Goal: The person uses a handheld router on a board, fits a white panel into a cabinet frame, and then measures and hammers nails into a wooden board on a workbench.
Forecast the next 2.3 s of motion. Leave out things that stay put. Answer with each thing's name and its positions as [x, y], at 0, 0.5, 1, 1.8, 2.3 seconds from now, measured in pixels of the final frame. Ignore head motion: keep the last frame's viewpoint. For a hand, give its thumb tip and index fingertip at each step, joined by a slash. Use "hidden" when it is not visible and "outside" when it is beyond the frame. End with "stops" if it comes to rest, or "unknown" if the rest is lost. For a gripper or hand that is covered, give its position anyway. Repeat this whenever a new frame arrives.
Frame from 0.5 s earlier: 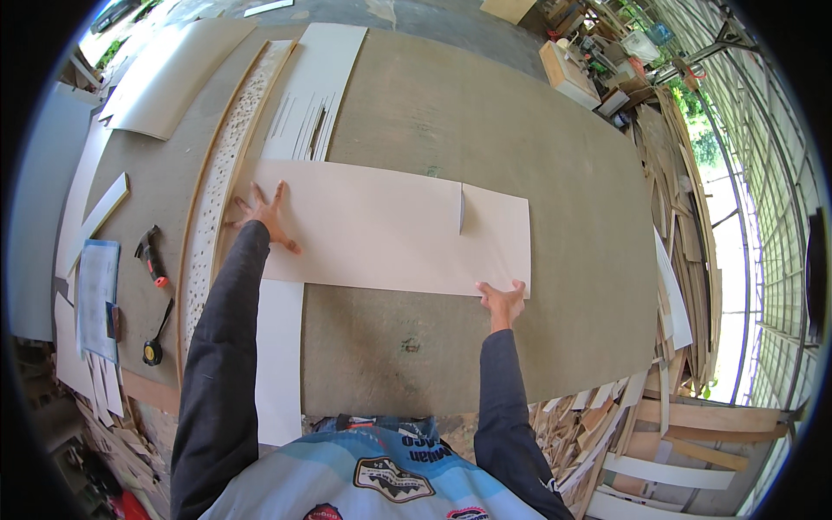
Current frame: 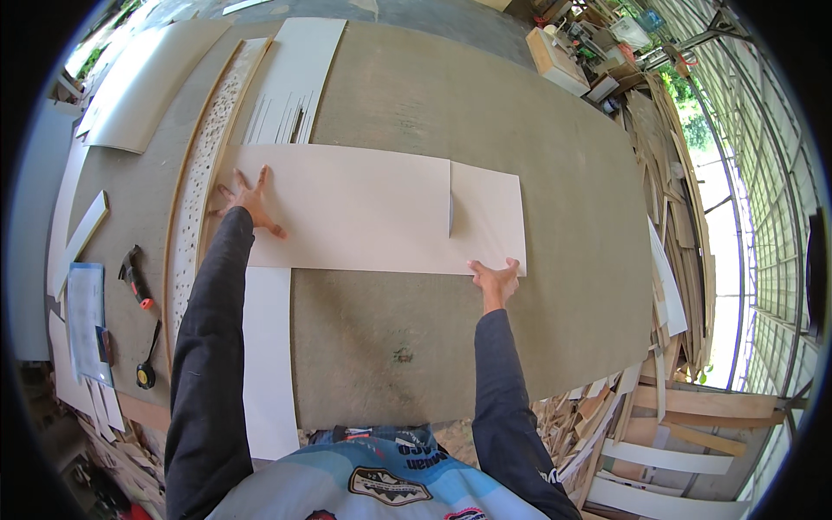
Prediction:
large pale pink laminate sheet: hidden [341, 188] [347, 178] [345, 169] [312, 148]
small pale pink laminate offcut: [486, 220] [488, 202] [490, 191] [543, 384] [529, 382]
right hand: [474, 263]/[507, 262] [474, 243]/[508, 244] [477, 232]/[510, 232] [517, 415]/[528, 426] [503, 418]/[506, 418]

